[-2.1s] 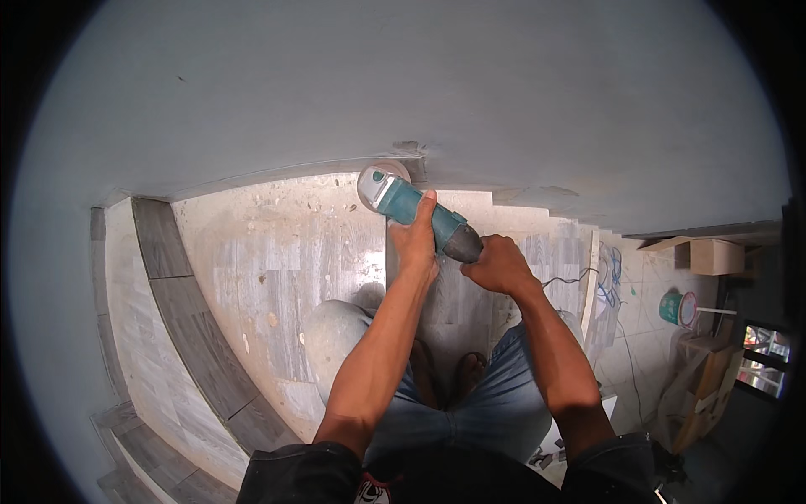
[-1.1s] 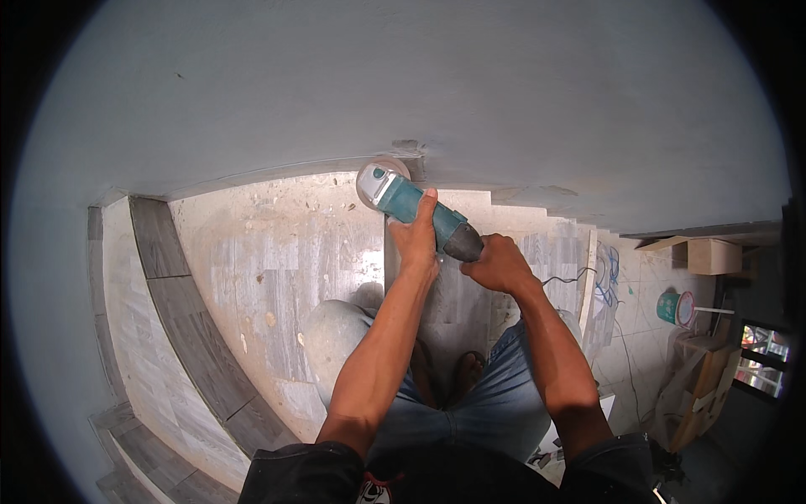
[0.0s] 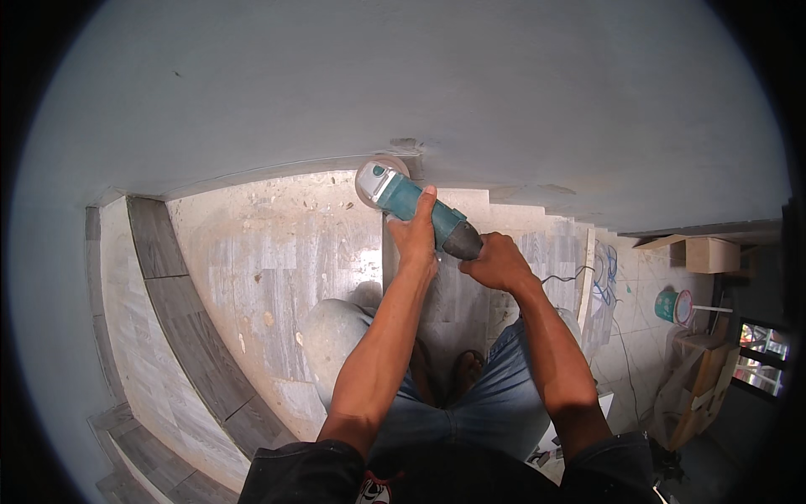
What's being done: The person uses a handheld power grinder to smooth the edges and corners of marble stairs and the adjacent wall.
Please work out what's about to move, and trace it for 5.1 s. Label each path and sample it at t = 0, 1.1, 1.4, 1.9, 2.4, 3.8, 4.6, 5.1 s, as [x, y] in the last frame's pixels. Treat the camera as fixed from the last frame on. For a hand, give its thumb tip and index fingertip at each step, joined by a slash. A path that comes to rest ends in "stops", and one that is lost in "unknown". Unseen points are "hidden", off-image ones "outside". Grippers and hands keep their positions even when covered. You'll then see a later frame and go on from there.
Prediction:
teal angle grinder: [421, 209] [430, 210] [432, 209] [434, 210] [437, 210] [446, 213] [449, 214] [457, 220]
left hand: [431, 187]/[415, 196] [439, 189]/[426, 197] [442, 189]/[428, 197] [444, 190]/[432, 198] [447, 191]/[435, 199] [456, 195]/[442, 201] [459, 196]/[438, 206] [464, 211]/[459, 206]
right hand: [467, 267]/[479, 256] [476, 268]/[485, 261] [478, 269]/[487, 260] [481, 270]/[489, 260] [483, 271]/[490, 261] [488, 274]/[497, 267] [489, 275]/[498, 266] [505, 272]/[515, 254]

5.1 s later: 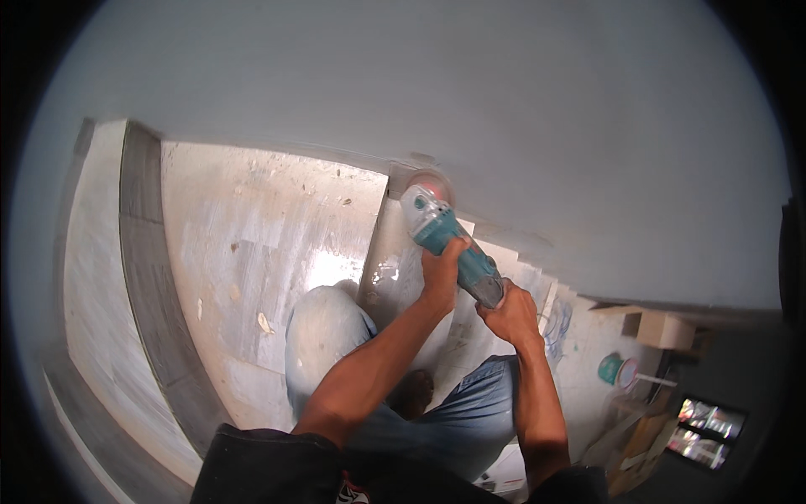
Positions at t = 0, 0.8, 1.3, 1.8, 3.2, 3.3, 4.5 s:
teal angle grinder: [453, 246] [515, 214] stops
left hand: [466, 240]/[460, 234] [511, 211]/[510, 206] [510, 207]/[516, 201] [507, 207]/[513, 200] stops
right hand: [485, 305]/[496, 290] [569, 258]/[577, 242] [579, 253]/[588, 239] [581, 250]/[589, 235] [580, 255]/[589, 238] [580, 256]/[589, 238] [585, 260]/[593, 242]

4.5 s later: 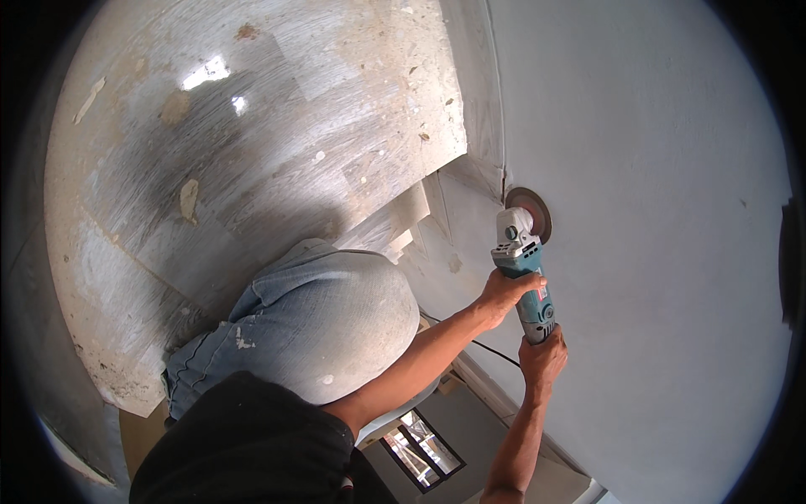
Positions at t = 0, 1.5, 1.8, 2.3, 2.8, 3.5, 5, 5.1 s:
teal angle grinder: [525, 276] [530, 270] [529, 274] [530, 278] [538, 294] [558, 359] [549, 299] [548, 298]
left hand: [544, 282]/[536, 273] [547, 276]/[541, 269] [549, 277]/[541, 271] [545, 280]/[540, 275] [555, 301]/[549, 295] [572, 374]/[566, 364] [561, 287]/[560, 289] [560, 285]/[560, 288]
right hand: [533, 337]/[547, 333] [540, 340]/[554, 335] [539, 345]/[555, 339] [542, 348]/[558, 342] [548, 359]/[563, 351] [561, 413]/[580, 395] [581, 371]/[593, 361] [582, 370]/[594, 360]

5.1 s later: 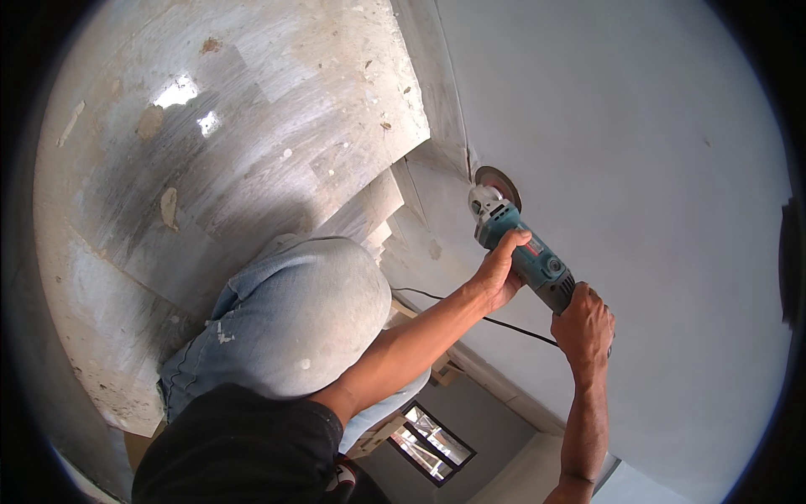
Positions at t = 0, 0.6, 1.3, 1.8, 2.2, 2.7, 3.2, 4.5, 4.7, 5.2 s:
teal angle grinder: [520, 247] [522, 251] [521, 253] [523, 254] [524, 251] [525, 250] [524, 261] [523, 252] [523, 253] [517, 281]
left hand: [527, 230]/[530, 236] [528, 234]/[534, 241] [530, 235]/[534, 243] [532, 235]/[535, 244] [531, 233]/[536, 243] [531, 230]/[537, 241] [531, 243]/[535, 253] [528, 229]/[536, 241] [528, 230]/[536, 242] [536, 277]/[526, 274]
right hand: [569, 310]/[578, 298] [572, 319]/[581, 308] [575, 323]/[581, 314] [575, 329]/[582, 319] [578, 326]/[585, 316] [580, 326]/[586, 317] [573, 331]/[581, 322] [585, 322]/[590, 313] [581, 327]/[589, 315] [533, 346]/[551, 325]

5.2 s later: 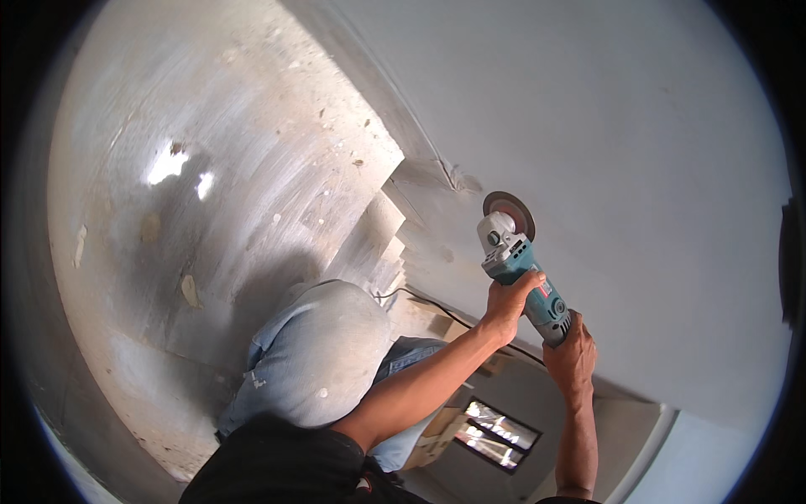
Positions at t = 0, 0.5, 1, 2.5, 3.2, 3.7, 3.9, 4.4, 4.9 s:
teal angle grinder: [524, 278] [489, 270] [470, 269] [444, 260] [437, 256] [416, 251] [411, 255] [416, 259] [406, 253]
left hand: [540, 273]/[532, 270] [514, 269]/[499, 264] [489, 258]/[466, 249] [447, 236]/[434, 235] [450, 243]/[438, 240] [455, 255]/[428, 246] [442, 260]/[420, 257] [434, 279]/[412, 269] [410, 273]/[380, 260]
right hand: [553, 339]/[568, 314] [509, 327]/[526, 295] [484, 317]/[497, 286] [460, 300]/[465, 288] [445, 309]/[454, 297] [395, 311]/[399, 299] [385, 319]/[381, 310] [392, 314]/[384, 306] [388, 306]/[383, 304]

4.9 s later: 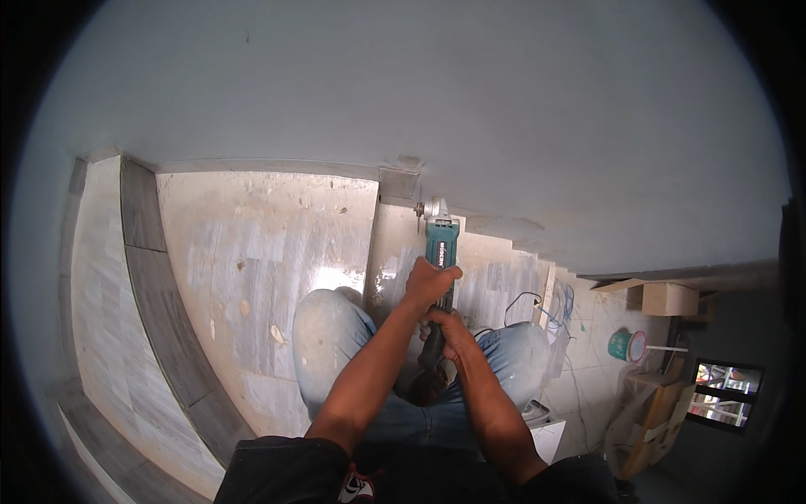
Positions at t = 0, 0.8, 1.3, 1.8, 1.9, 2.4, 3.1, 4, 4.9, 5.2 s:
left hand: [457, 274]/[436, 271] [458, 264]/[443, 266] [456, 262]/[441, 263] [457, 260]/[440, 261] [458, 260]/[439, 260] [457, 260]/[436, 259] stops
right hand: [425, 313]/[424, 312] [429, 304]/[426, 302] stops

